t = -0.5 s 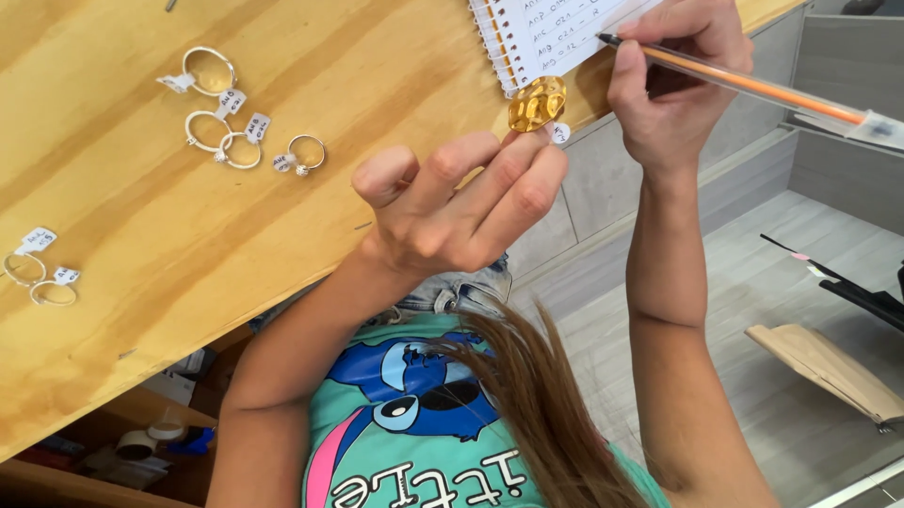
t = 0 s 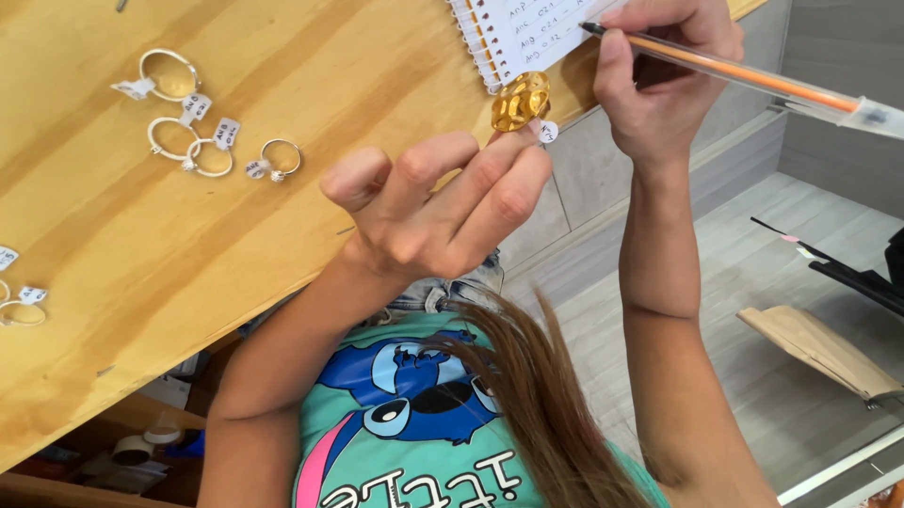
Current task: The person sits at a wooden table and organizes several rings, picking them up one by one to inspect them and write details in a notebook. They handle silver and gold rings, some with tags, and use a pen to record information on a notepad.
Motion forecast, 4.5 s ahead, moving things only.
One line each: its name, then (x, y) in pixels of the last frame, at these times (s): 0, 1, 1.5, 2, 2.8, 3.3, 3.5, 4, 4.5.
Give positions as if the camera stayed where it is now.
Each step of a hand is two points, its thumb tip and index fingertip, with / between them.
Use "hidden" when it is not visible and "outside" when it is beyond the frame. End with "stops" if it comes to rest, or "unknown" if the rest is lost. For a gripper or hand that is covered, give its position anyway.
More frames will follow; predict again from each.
large gold ring with tag: (520, 102) (402, 205) (405, 288) (419, 264) (488, 154) (480, 177) (434, 229) (442, 280) (458, 284)
orange ballpoint pen: (749, 76) (554, 254) (533, 287) (571, 253) (756, 60) (703, 178) (596, 167) (505, 230) (570, 243)
left hand: (517, 150)/(526, 165) (432, 270)/(392, 283) (377, 362)/(371, 352) (430, 306)/(407, 295) (504, 146)/(501, 114) (491, 221)/(462, 120) (449, 277)/(423, 171) (425, 283)/(460, 233) (426, 300)/(379, 191)
right hand: (612, 28)/(616, 28) (465, 228)/(461, 173) (448, 297)/(441, 234) (553, 234)/(485, 175) (606, 14)/(605, 15) (620, 193)/(532, 183) (567, 243)/(482, 241) (520, 305)/(356, 385) (506, 343)/(342, 337)

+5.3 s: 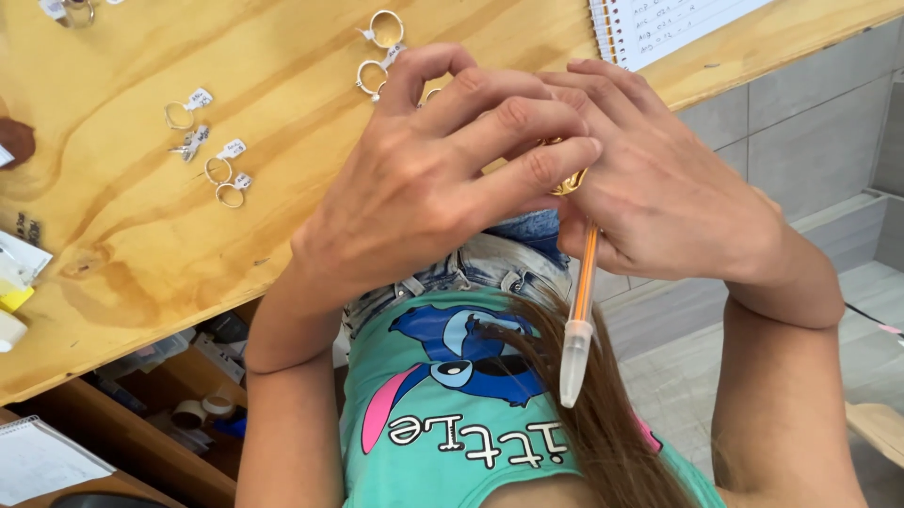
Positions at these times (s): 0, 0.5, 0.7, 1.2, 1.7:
large gold ring with tag: (568, 175) (517, 122) (518, 125) (638, 150) (635, 150)
orange ballpoint pen: (586, 275) (663, 256) (888, 48) (831, 94) (824, 101)
left hand: (557, 140)/(570, 145) (542, 128)/(534, 88) (546, 135)/(537, 90) (643, 164)/(620, 146) (644, 167)/(618, 148)
right hand: (562, 198)/(524, 145) (615, 184)/(564, 113) (846, 12)/(803, 33) (715, 39)/(713, 46) (700, 48)/(707, 54)

